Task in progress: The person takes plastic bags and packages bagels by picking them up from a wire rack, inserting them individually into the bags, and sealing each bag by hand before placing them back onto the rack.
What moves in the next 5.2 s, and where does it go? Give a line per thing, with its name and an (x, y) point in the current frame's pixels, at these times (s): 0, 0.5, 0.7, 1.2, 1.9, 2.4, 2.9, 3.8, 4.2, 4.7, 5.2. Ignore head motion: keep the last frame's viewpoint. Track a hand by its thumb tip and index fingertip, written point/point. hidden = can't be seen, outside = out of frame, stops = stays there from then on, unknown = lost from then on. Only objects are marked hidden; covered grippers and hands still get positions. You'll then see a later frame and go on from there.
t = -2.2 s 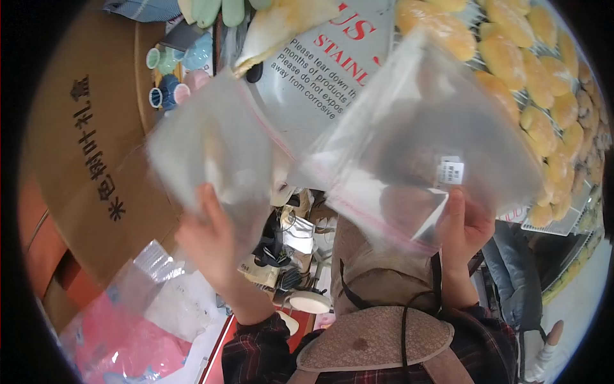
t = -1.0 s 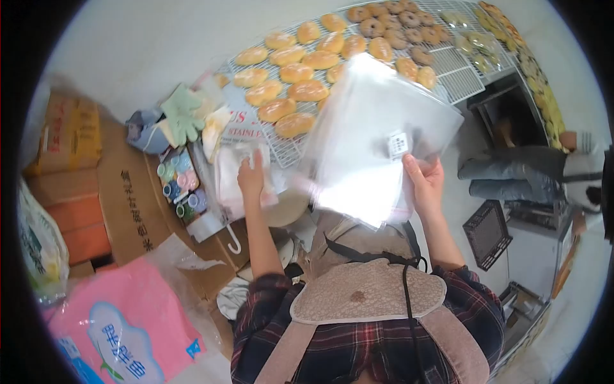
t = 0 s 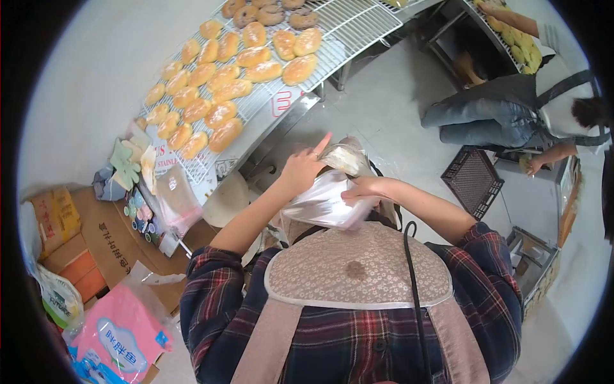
left hand: (321, 172)/(332, 165) (378, 150)/(384, 148) (388, 114)/(388, 114) (414, 35)/(410, 37) outside outside outside outside outside outside outside
right hand: (344, 195)/(349, 195) (371, 154)/(371, 152) (388, 111)/(388, 112) outside outside outside outside outside outside outside outside

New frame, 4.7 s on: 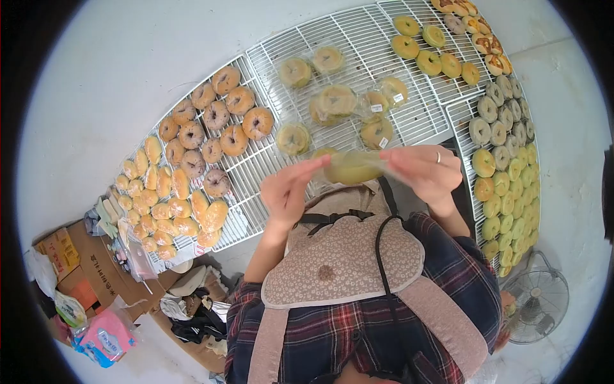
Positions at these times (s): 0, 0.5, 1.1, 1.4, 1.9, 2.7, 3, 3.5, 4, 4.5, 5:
green bagel: (352, 169) (311, 183) (311, 167) (306, 177) (299, 190) (313, 196) (314, 198) (323, 216) (342, 187) (383, 19) (371, 12)
clear plastic bag with label: (352, 167) (314, 179) (311, 167) (311, 185) (302, 191) (316, 195) (318, 207) (328, 213) (344, 189) (384, 21) (372, 13)
left hand: (314, 173)/(316, 159) (251, 173)/(256, 150) (339, 205)/(347, 193) (334, 206)/(344, 194) (323, 223)/(323, 211) (268, 249)/(268, 242) (265, 256)/(242, 241) (296, 225)/(299, 229) (312, 213)/(306, 213) (342, 200)/(341, 198) (344, 192)/(339, 189)
right hand: (386, 166)/(391, 159) (351, 193)/(366, 193) (351, 180)/(349, 174) (341, 185)/(344, 180) (329, 195)/(326, 193) (335, 204)/(343, 196) (343, 216)/(339, 213) (369, 202)/(379, 200) (370, 166)/(365, 171) (386, 38)/(386, 31) (397, 42)/(411, 45)

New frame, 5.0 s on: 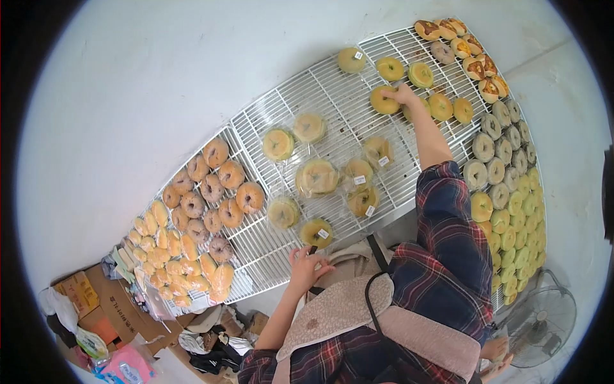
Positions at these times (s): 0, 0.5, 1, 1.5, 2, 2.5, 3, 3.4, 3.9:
green bagel: (385, 99) (339, 199) (337, 228) (313, 294) (324, 301) (312, 261) (306, 271) (304, 269) (294, 298)
clear plastic bag with label: hidden (288, 226) (280, 242) (290, 253) (293, 271) (290, 265) (292, 283) (297, 267) (287, 301)
left hand: (330, 267)/(325, 264) (281, 238)/(277, 238) (276, 254)/(275, 253) (281, 276)/(287, 257) (287, 294)/(293, 272) (297, 302)/(310, 282) (314, 313)/(313, 312) (306, 294)/(297, 260) (270, 300)/(273, 294)
right hand: (380, 93)/(396, 91) (352, 206)/(354, 192) (342, 235)/(306, 245) (317, 306)/(296, 282) (335, 313)/(313, 299) (315, 271)/(309, 259) (314, 286)/(292, 267) (303, 294)/(282, 266) (313, 299)/(326, 290)

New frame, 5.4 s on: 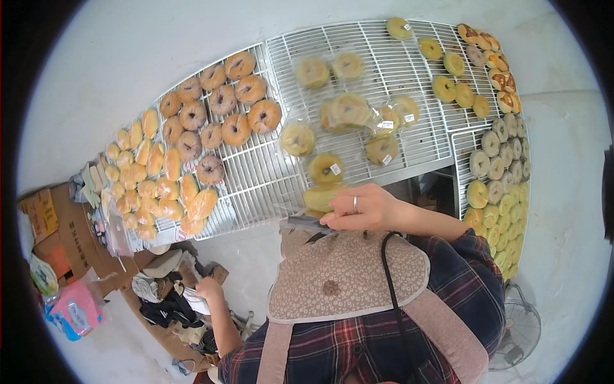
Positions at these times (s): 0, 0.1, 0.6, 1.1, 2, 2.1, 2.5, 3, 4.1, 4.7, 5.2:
green bagel: (398, 29) (398, 29) (398, 29) (398, 29) (398, 29) (398, 29) (398, 29) (395, 27) (250, 165) stops
green bagel: (326, 199) (324, 199) (339, 202) (332, 213) (298, 195) (280, 192) (239, 188) (235, 190) (245, 194) stops
green bagel: (444, 88) (444, 88) (444, 88) (444, 88) (444, 88) (444, 88) (444, 88) (444, 88) (444, 88) (441, 88) (436, 97)
clear plastic bag with label: (399, 30) (399, 30) (399, 30) (399, 30) (399, 30) (399, 30) (399, 30) (395, 27) (252, 165) stops
clear plastic bag with label: (319, 204) (317, 205) (330, 207) (333, 211) (300, 193) (283, 190) (240, 185) (235, 189) (244, 195) stops
left hand: (219, 265)/(217, 258) (240, 257)/(221, 239) (316, 211)/(306, 196) (308, 202)/(306, 212) (293, 201)/(289, 192) (275, 194)/(274, 190) (252, 190)/(231, 196) (254, 192)/(224, 197) (310, 228)/(310, 223) (310, 186)/(311, 186) (327, 186)/(330, 176)
right hand: (335, 222)/(332, 220) (338, 230)/(336, 228) (354, 230)/(361, 220) (366, 198)/(375, 199) (340, 148)/(335, 143) (366, 109)/(364, 106) (403, 52)/(410, 48) (384, 33)/(406, 21) (335, 151)/(331, 139) (444, 88)/(448, 98) (442, 107)/(456, 93)

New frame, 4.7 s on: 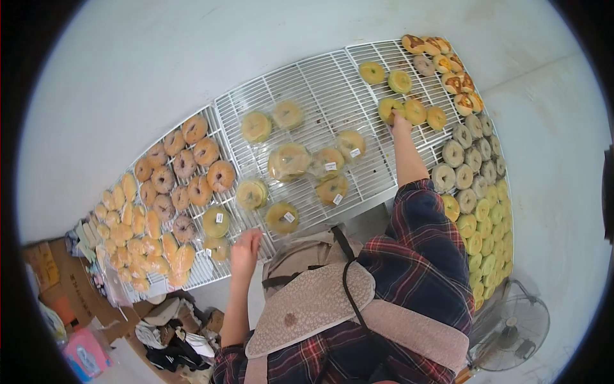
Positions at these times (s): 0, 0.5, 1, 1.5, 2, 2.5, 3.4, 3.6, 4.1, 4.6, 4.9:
green bagel: (390, 110) (363, 133) (332, 198) (339, 207) (344, 110) (352, 110) stops
browned yellow-green bagel: (414, 111) (414, 111) (414, 111) (414, 111) (414, 111) (412, 108) (283, 238) (283, 225) (256, 239) (252, 230) (253, 250)
clear plastic bag with label: hidden (280, 220) (275, 219) (289, 215) (293, 213) (286, 191) (260, 204) (272, 213) (246, 246) (251, 233) (253, 247)
left hand: (260, 240)/(262, 239) (267, 241)/(268, 232) (258, 239)/(251, 219) (265, 250)/(263, 234) (275, 250)/(275, 236) (274, 233)/(274, 220) (254, 247)/(262, 221) (269, 259)/(282, 248) (267, 284)/(273, 279) (257, 253)/(255, 218) (235, 249)/(230, 241)
right hand: (393, 109)/(400, 118) (371, 141)/(383, 124) (343, 189)/(300, 184) (349, 203)/(318, 184) (350, 113)/(359, 107) (413, 106)/(421, 121) (286, 242)/(271, 210) (282, 235)/(282, 207) (267, 245)/(255, 209) (270, 245)/(264, 213) (277, 241)/(283, 239)

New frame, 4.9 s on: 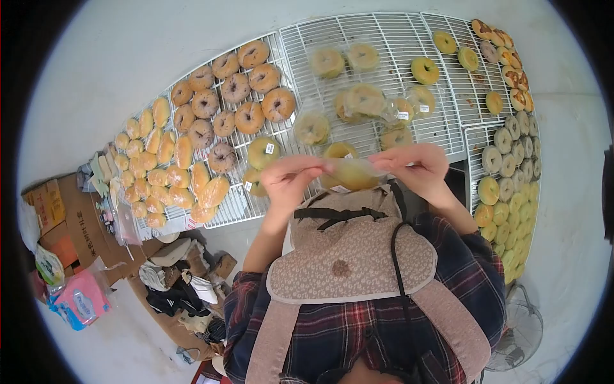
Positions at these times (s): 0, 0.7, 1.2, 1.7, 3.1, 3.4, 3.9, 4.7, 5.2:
browned yellow-green bagel: (351, 174) (344, 169) (339, 165) (337, 194) (349, 206) (355, 196) (348, 208) (258, 134) (258, 134)
clear plastic bag with label: (351, 171) (344, 171) (334, 168) (336, 205) (351, 206) (357, 200) (354, 207) (260, 138) (260, 138)
left hand: (322, 172)/(321, 159) (337, 190)/(353, 179) (298, 217)/(305, 205) (310, 230)/(285, 200) (319, 209)/(315, 217) (327, 204)/(322, 215) (327, 205)/(324, 214) (266, 237)/(246, 236) (305, 223)/(293, 217)
right hand: (382, 167)/(393, 166) (355, 179)/(353, 169) (364, 166)/(366, 162) (365, 209)/(363, 205) (384, 202)/(394, 205) (384, 197)/(393, 201) (383, 201)/(389, 200) (352, 127)/(348, 124) (460, 61)/(473, 73)

